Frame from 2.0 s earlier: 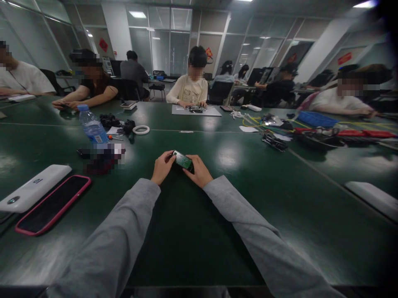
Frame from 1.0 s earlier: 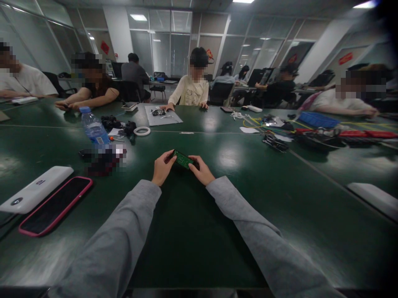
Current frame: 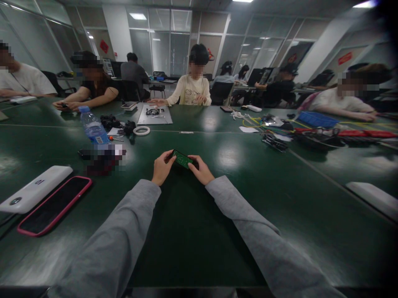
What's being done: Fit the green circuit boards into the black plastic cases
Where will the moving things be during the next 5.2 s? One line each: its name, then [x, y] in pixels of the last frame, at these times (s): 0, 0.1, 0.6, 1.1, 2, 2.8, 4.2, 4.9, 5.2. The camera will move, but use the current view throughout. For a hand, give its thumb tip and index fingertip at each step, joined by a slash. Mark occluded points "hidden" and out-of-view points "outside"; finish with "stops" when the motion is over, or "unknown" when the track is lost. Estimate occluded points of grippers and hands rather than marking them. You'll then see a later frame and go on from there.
green circuit board with small screen: [183, 160] [183, 160] [182, 161] [180, 160] [180, 162] [183, 161] [177, 163] stops
black plastic case: [186, 161] [186, 161] [186, 160] [185, 160] [185, 160] [186, 161] [184, 161] [186, 156] [175, 165]
left hand: [175, 157]/[175, 151] [175, 157]/[175, 151] [176, 159]/[174, 153] [175, 161]/[174, 155] [174, 161]/[173, 155] [176, 158]/[174, 153] [173, 160]/[171, 155] [169, 151]/[182, 156] [163, 152]/[182, 157]
right hand: [189, 164]/[189, 157] [189, 164]/[188, 157] [189, 166]/[188, 157] [189, 167]/[188, 157] [189, 168]/[187, 157] [190, 164]/[189, 157] [187, 169]/[186, 158] [189, 166]/[189, 153] [173, 176]/[176, 159]

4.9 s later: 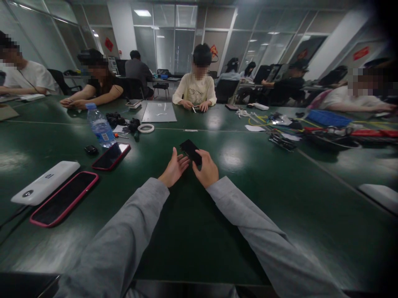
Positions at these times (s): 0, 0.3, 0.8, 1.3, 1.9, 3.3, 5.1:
green circuit board with small screen: [180, 160] [180, 160] [178, 160] [181, 159] [182, 160] [180, 159] [309, 160]
black plastic case: [192, 153] [180, 162] [187, 155] [191, 155] [197, 155] [302, 169] [296, 166]
right hand: [195, 163]/[195, 150] [179, 173]/[181, 156] [189, 163]/[191, 149] [197, 158]/[196, 147] [197, 157]/[200, 152] [266, 158]/[278, 146] [309, 154]/[322, 158]

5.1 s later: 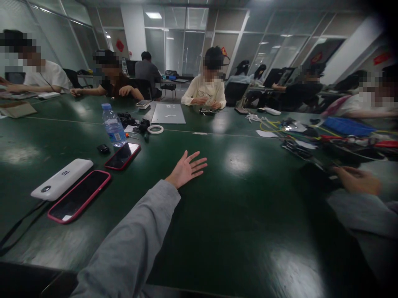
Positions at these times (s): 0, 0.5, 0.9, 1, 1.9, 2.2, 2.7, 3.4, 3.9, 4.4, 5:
green circuit board with small screen: [330, 171] [324, 167] [288, 166] [279, 165] [197, 161] [201, 164] stops
black plastic case: [316, 178] [316, 178] [283, 174] [275, 172] [199, 162] [202, 164] [203, 167] [204, 166] [203, 167] stops
left hand: [187, 151]/[200, 153] [189, 151]/[201, 153] [190, 152]/[201, 153] [193, 153]/[201, 154] [189, 155]/[189, 159] [195, 157]/[195, 165] [191, 155]/[193, 157] [196, 158]/[197, 168] [190, 155]/[193, 163] stops
right hand: [331, 166]/[345, 170] [314, 167]/[329, 166] unknown

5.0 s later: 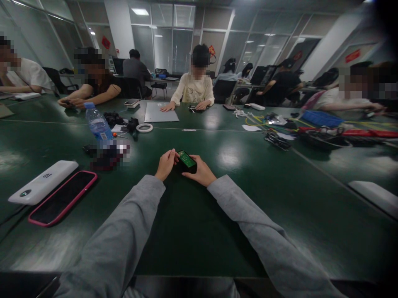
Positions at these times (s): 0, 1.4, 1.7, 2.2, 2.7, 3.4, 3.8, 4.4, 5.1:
right hand: [184, 175]/[189, 156] [191, 170]/[190, 153] [193, 169]/[189, 153] [193, 169]/[189, 153] [192, 169]/[189, 154] [193, 169]/[189, 154] [194, 169]/[188, 154] [193, 169]/[187, 154] [195, 165]/[184, 155]

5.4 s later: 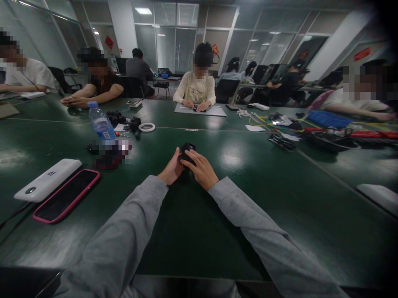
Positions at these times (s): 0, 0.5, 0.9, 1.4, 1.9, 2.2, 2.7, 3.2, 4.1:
left hand: [179, 147]/[192, 154] [177, 147]/[190, 153] [189, 158]/[190, 153] [191, 159]/[186, 154] [190, 161]/[188, 153] [189, 162]/[187, 153] [189, 161]/[185, 152] [189, 162]/[185, 153] [187, 159]/[186, 152]
right hand: [195, 168]/[180, 163] [194, 167]/[183, 156] [194, 159]/[196, 153] [192, 161]/[194, 154] [195, 160]/[197, 155] [195, 161]/[197, 156] [194, 162]/[196, 156] stops

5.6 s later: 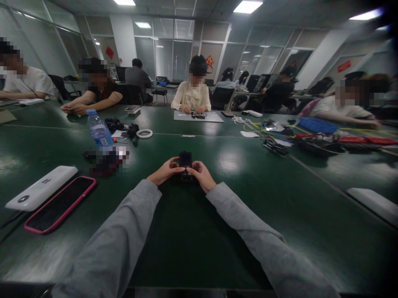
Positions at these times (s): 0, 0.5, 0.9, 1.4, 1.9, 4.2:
green circuit board with small screen: [186, 166] [186, 166] [189, 163] [183, 166] hidden [171, 163]
black plastic case: [185, 166] [185, 165] [187, 163] [180, 167] [180, 168] [289, 172]
left hand: [183, 169]/[182, 158] [184, 167]/[182, 158] [178, 156]/[184, 159] [173, 155]/[189, 161] unknown
right hand: [188, 169]/[192, 165] [189, 168]/[192, 164] [191, 164]/[195, 163] [186, 168]/[188, 168] [177, 177]/[185, 160] [254, 161]/[272, 153]

